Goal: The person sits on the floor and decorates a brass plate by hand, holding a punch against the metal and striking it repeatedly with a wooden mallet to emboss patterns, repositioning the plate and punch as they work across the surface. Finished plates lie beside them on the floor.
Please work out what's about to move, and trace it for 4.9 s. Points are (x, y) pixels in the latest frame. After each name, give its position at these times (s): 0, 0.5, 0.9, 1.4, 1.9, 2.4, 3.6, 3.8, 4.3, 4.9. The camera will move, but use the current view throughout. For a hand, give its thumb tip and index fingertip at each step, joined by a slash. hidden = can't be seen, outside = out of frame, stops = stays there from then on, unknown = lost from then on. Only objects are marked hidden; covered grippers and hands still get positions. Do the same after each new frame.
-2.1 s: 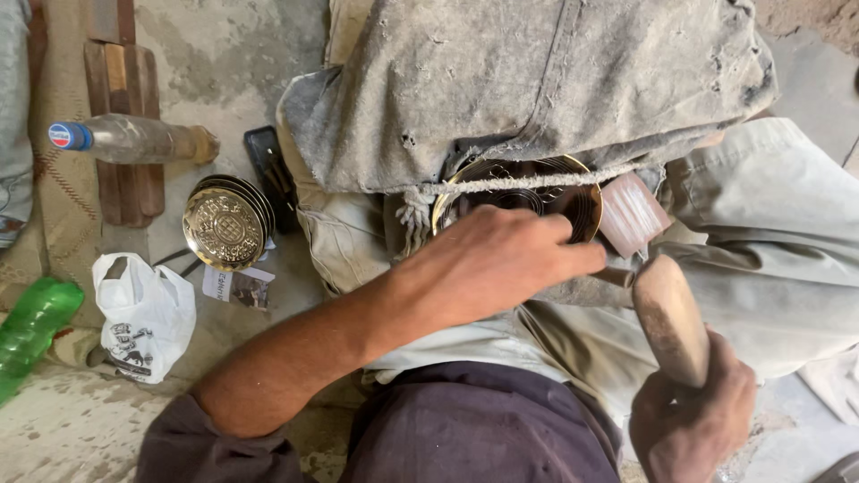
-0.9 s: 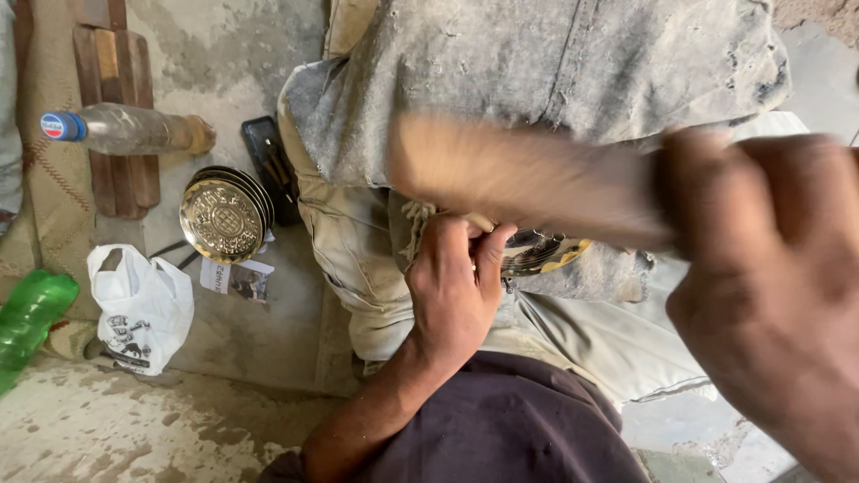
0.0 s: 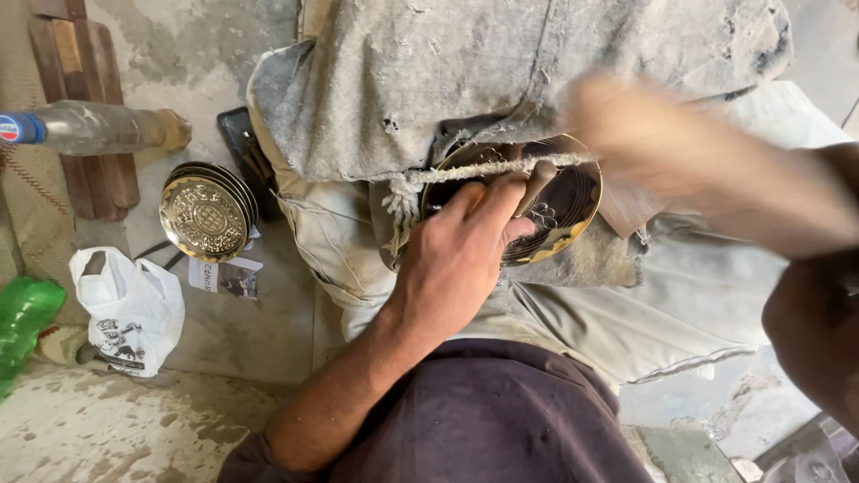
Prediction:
wooden mallet: (765, 188) (706, 309) (773, 306) (816, 238) (787, 183) (666, 204) (643, 162) (659, 152) (785, 262) (739, 270)
metal punch: (534, 185) (605, 247) (535, 190) (532, 183) (536, 183) (481, 206) (408, 219) (413, 222) (554, 192) (619, 221)
left hand: (527, 223)/(522, 182) (560, 237)/(578, 228) (517, 215)/(525, 175) (517, 216)/(517, 171) (513, 214)/(515, 174) (501, 223)/(478, 200) (440, 244)/(410, 196) (441, 251)/(414, 201) (556, 225)/(565, 164) (557, 215)/(600, 201)
right hand: (806, 258)/(791, 186) (713, 346)/(740, 322) (704, 343)/(754, 328) (765, 273)/(769, 273) (757, 255)/(764, 242) (741, 216)/(738, 164) (600, 246)/(634, 195) (610, 255)/(622, 188) (707, 320)/(752, 293) (743, 295)/(785, 264)

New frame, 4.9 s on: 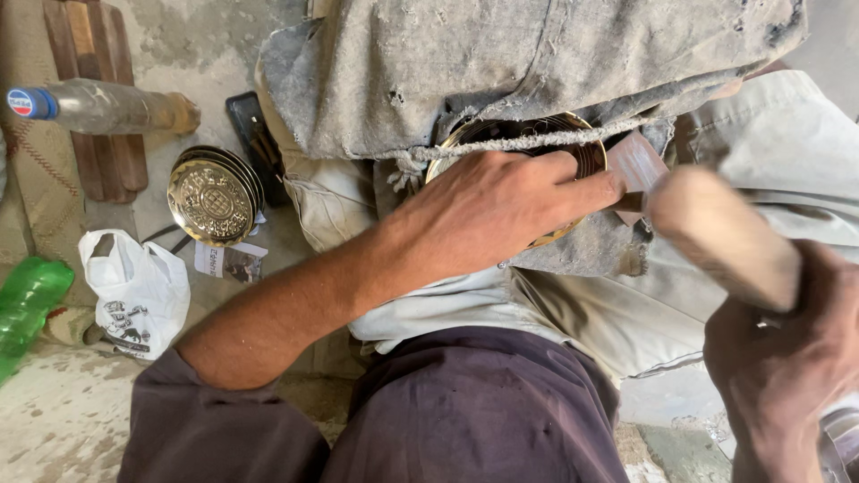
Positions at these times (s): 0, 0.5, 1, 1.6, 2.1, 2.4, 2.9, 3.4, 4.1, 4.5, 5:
wooden mallet: (745, 255) (700, 166) (732, 175) (847, 187) (736, 236) (792, 181) (748, 113) (768, 204) (756, 168) (677, 111) (641, 116)
metal punch: (624, 203) (504, 174) hidden hidden (594, 197) (513, 179) (518, 167) (578, 169) (572, 174) (492, 178) (482, 185)
left hand: (562, 197)/(605, 183) (522, 195)/(503, 165) (524, 187)/(505, 155) (571, 208)/(582, 157) (561, 216)/(599, 189) (533, 203)/(514, 169) (541, 191)/(515, 173) (564, 205)/(572, 159) (550, 192)/(575, 152) (517, 193)/(488, 173) (512, 192)/(484, 194)
right hand: (749, 281)/(793, 248) (797, 193)/(785, 123) (815, 221)/(782, 149) (826, 236)/(846, 176) (736, 269)/(769, 233) (777, 173)/(783, 110) (793, 113)/(779, 58) (810, 219)/(832, 162) (818, 195)/(829, 155) (700, 114)/(717, 74) (751, 111)/(719, 54)

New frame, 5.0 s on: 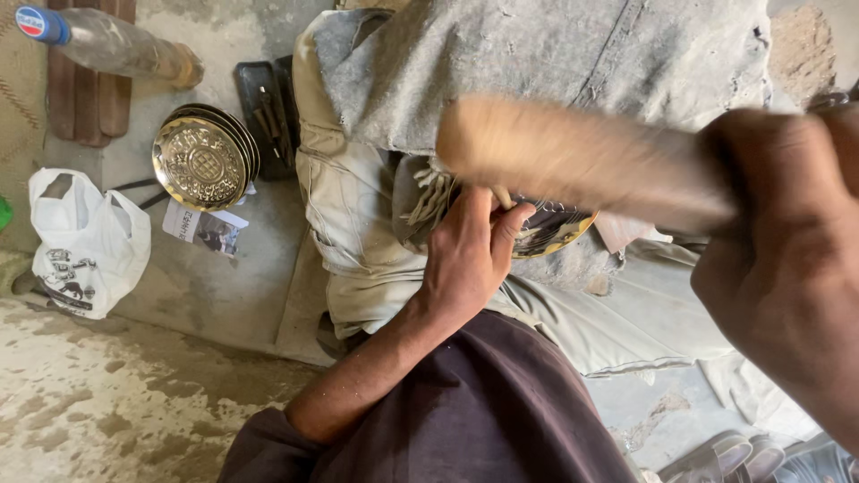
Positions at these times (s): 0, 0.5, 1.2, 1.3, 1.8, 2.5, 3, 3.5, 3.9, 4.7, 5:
wooden mallet: (658, 172) (748, 143) (693, 303) (685, 313) (738, 318) (763, 299) (713, 161) (710, 214) (711, 310) (757, 269) (707, 201)
metal punch: (503, 199) (531, 184) (610, 247) (585, 221) (447, 190) (497, 190) (484, 194) (548, 192) (606, 229) (550, 187) (535, 184)
left hand: (529, 209)/(503, 206) (544, 213)/(529, 188) (564, 236)/(595, 235) (555, 217)/(583, 217) (467, 212)/(453, 189) (525, 210)/(504, 171) (521, 208)/(494, 194) (556, 212)/(549, 178) (562, 230)/(598, 216) (549, 214)/(556, 163) (552, 199)/(551, 162)
right hand: (733, 184)/(722, 142) (779, 189)/(781, 133) (694, 328)/(725, 312) (688, 335)/(713, 320) (664, 348)/(712, 330) (688, 329)/(738, 311) (726, 213)/(759, 159) (748, 247)/(766, 193) (683, 323)/(705, 306) (693, 302)/(730, 284) (731, 246)/(751, 197)

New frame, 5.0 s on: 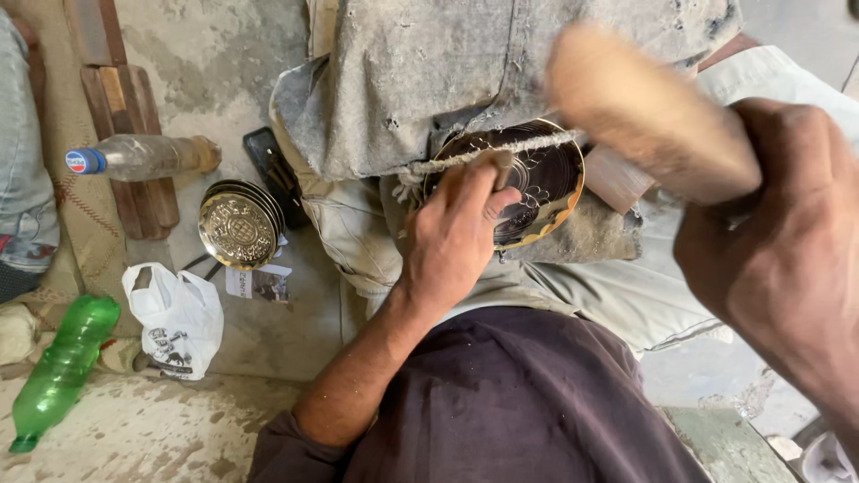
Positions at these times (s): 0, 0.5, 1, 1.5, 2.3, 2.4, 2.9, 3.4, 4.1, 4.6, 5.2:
wooden mallet: (685, 138) (601, 163) (632, 110) (753, 217) (768, 207) (780, 171) (748, 170) (672, 136) (757, 186) (679, 280) (798, 265)
metal punch: (499, 172) (487, 177) (475, 182) (578, 178) (519, 167) (521, 165) (485, 183) (468, 185) (558, 169) (584, 219) (582, 185)
left hand: (522, 182)/(507, 146) (485, 200)/(463, 194) (504, 193)/(477, 189) (533, 198)/(565, 171) (524, 198)/(517, 147) (525, 198)/(521, 147) (511, 200)/(480, 176) (501, 197)/(469, 194) (543, 207)/(552, 161) (532, 216)/(582, 209) (544, 207)/(577, 168)
right hand: (728, 179)/(728, 121) (675, 171)/(653, 120) (701, 143)/(697, 99) (743, 257)/(749, 224) (716, 247)/(775, 195) (706, 223)/(759, 167) (710, 167)/(705, 119) (682, 128)/(678, 74) (748, 240)/(759, 197) (693, 303)/(707, 272) (702, 290)/(755, 262)

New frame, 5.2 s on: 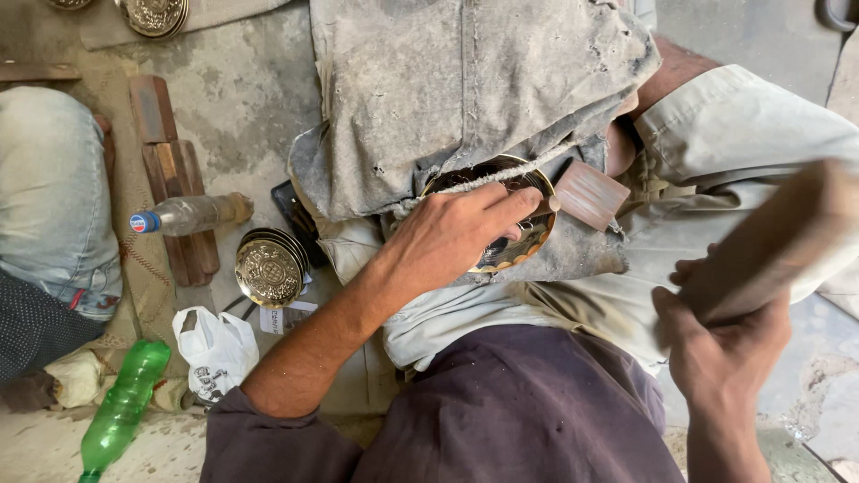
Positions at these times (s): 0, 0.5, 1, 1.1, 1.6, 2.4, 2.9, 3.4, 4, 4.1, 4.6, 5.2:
wooden mallet: (752, 262) (684, 226) (623, 178) (608, 183) (677, 219) (671, 209) (578, 176) (714, 122) (691, 218) (648, 199) (542, 128) (761, 244)
metal punch: (542, 207) (517, 201) (451, 216) (444, 214) (522, 203) (515, 202) (446, 221) (493, 196) (534, 204) (509, 202) (442, 209) (379, 219)
left hand: (513, 229)/(534, 193) (497, 217)/(515, 187) (472, 221)/(451, 218) (469, 221)/(447, 222) (514, 231)/(517, 196) (491, 223)/(505, 194) (468, 225)/(443, 226) (501, 224)/(488, 182) (494, 224)/(522, 208) (503, 224)/(504, 194) (466, 225)/(442, 214) (395, 240)/(377, 229)
right hand: (670, 292)/(714, 263) (666, 250)/(683, 215) (612, 168)/(604, 130) (605, 182)/(593, 128) (710, 242)/(727, 192) (671, 233)/(665, 192) (587, 169)/(574, 124) (691, 179)/(700, 128) (664, 252)/(690, 215) (675, 213)/(677, 185) (594, 165)/(565, 111) (702, 287)/(746, 249)

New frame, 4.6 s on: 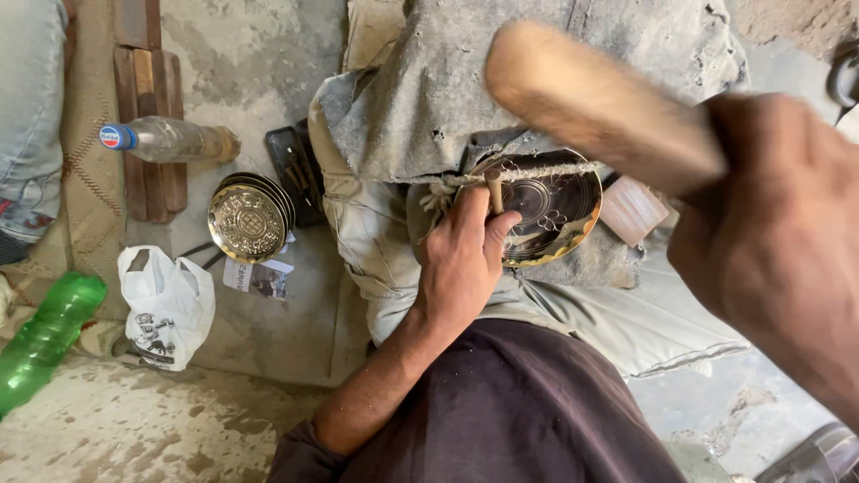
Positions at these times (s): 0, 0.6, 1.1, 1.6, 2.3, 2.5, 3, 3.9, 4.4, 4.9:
wooden mallet: (651, 131) (791, 287) (750, 335) (751, 326) (752, 311) (801, 276) (744, 175) (575, 187) (711, 186) (799, 144)
metal punch: (495, 193) (434, 191) (453, 226) (434, 243) (448, 216) (520, 200) (537, 189) (487, 233) (529, 189) (539, 184)
left hand: (517, 215)/(494, 199) (446, 217)/(428, 201) (467, 246)/(451, 227) (453, 261)/(435, 234) (474, 231)/(456, 217) (538, 222)/(518, 183) (542, 215)/(532, 187) (511, 235)/(482, 234) (542, 221)/(523, 181) (550, 216)/(534, 187)
right hand: (696, 181)/(686, 120) (726, 318)/(771, 289) (709, 339)/(727, 331) (707, 329)/(725, 322) (705, 313)/(729, 303) (727, 304)/(771, 272) (762, 172)/(774, 117) (595, 173)/(568, 141) (746, 219)/(746, 163) (770, 212)/(772, 177)

